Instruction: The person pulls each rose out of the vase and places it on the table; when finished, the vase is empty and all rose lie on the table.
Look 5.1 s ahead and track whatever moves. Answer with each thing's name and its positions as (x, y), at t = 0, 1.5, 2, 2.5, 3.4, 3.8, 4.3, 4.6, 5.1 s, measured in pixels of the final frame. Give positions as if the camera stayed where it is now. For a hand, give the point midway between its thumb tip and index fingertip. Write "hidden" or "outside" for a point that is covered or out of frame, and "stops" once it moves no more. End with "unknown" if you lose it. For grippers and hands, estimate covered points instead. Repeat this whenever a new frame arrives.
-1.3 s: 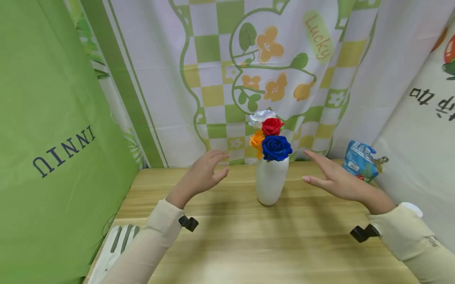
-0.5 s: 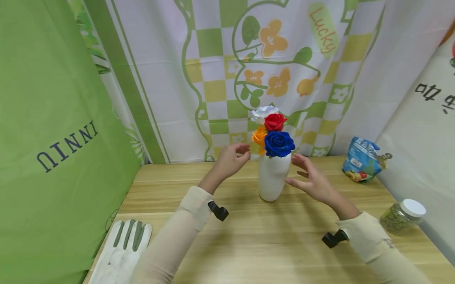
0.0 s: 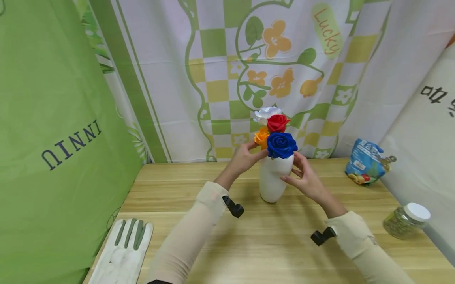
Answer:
orange rose: (262, 136) (264, 133) (262, 131) (263, 125) (263, 108) (263, 103) (259, 88) (255, 79) (255, 60)
left hand: (269, 146) (268, 138) (268, 137) (268, 132) (268, 115) (269, 111) (264, 97) (261, 88) (262, 71)

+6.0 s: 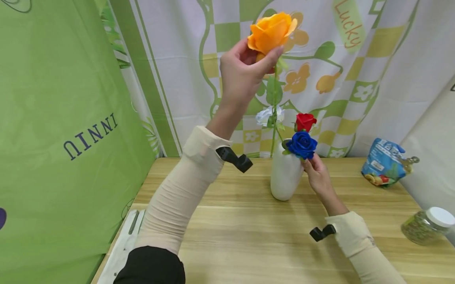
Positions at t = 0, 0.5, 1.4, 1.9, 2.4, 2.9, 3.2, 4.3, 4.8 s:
orange rose: (272, 34) (252, 64) (241, 129) (241, 152) (242, 159) (243, 163) (242, 167) (243, 174) (243, 176)
left hand: (276, 48) (258, 74) (246, 135) (247, 156) (247, 162) (247, 167) (246, 170) (247, 177) (245, 179)

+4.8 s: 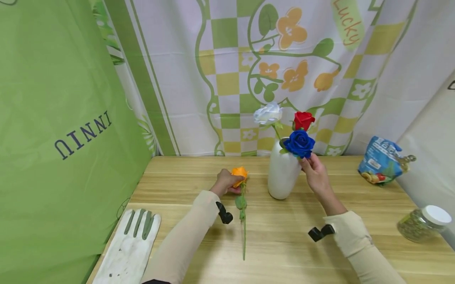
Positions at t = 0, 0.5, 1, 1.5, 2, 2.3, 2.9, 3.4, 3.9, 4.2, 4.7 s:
white rose: (267, 114) (267, 114) (267, 114) (267, 114) (267, 114) (267, 114) (270, 114) (270, 111) (272, 106) (272, 100) (274, 88)
left hand: (243, 177) (242, 179) (232, 168) (254, 149) (269, 138) (279, 132) (280, 128) (280, 126) (281, 121) (280, 116) (282, 106)

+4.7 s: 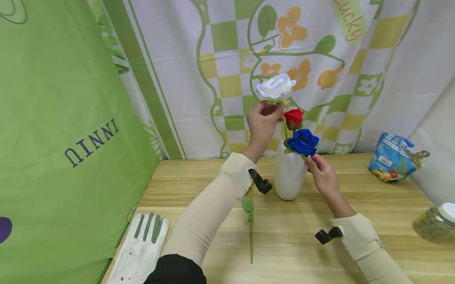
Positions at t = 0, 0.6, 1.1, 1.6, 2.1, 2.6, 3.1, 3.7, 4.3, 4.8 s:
white rose: (275, 88) (264, 66) (241, 34) (220, 15) (229, 37) (227, 71) (226, 111) (227, 144) (228, 159) (229, 167)
left hand: (284, 106) (276, 87) (257, 58) (240, 38) (242, 60) (236, 91) (234, 126) (234, 157) (234, 171) (235, 177)

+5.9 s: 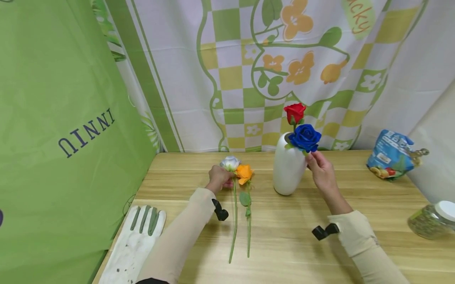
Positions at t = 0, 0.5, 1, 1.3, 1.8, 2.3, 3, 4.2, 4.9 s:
blue rose: (304, 137) (304, 137) (304, 137) (304, 137) (304, 137) (304, 137) (304, 133) (292, 119) (290, 109)
left hand: (235, 174) (234, 175) (243, 163) (255, 150) (287, 144) (302, 142) (303, 138) (294, 125) (292, 116)

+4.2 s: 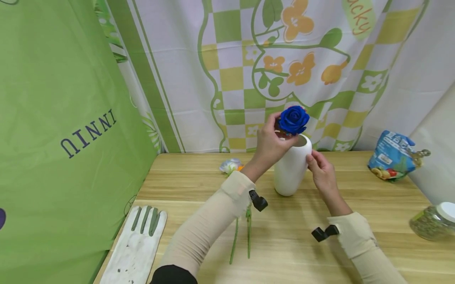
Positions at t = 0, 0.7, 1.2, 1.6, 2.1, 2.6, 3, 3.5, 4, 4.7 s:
blue rose: (293, 120) (290, 110) (286, 99) (277, 82) (279, 45) (270, 24) (250, 55) (232, 100) (223, 139) (221, 159)
left hand: (294, 126) (293, 117) (290, 107) (282, 91) (281, 60) (271, 40) (255, 68) (235, 105) (226, 143) (224, 166)

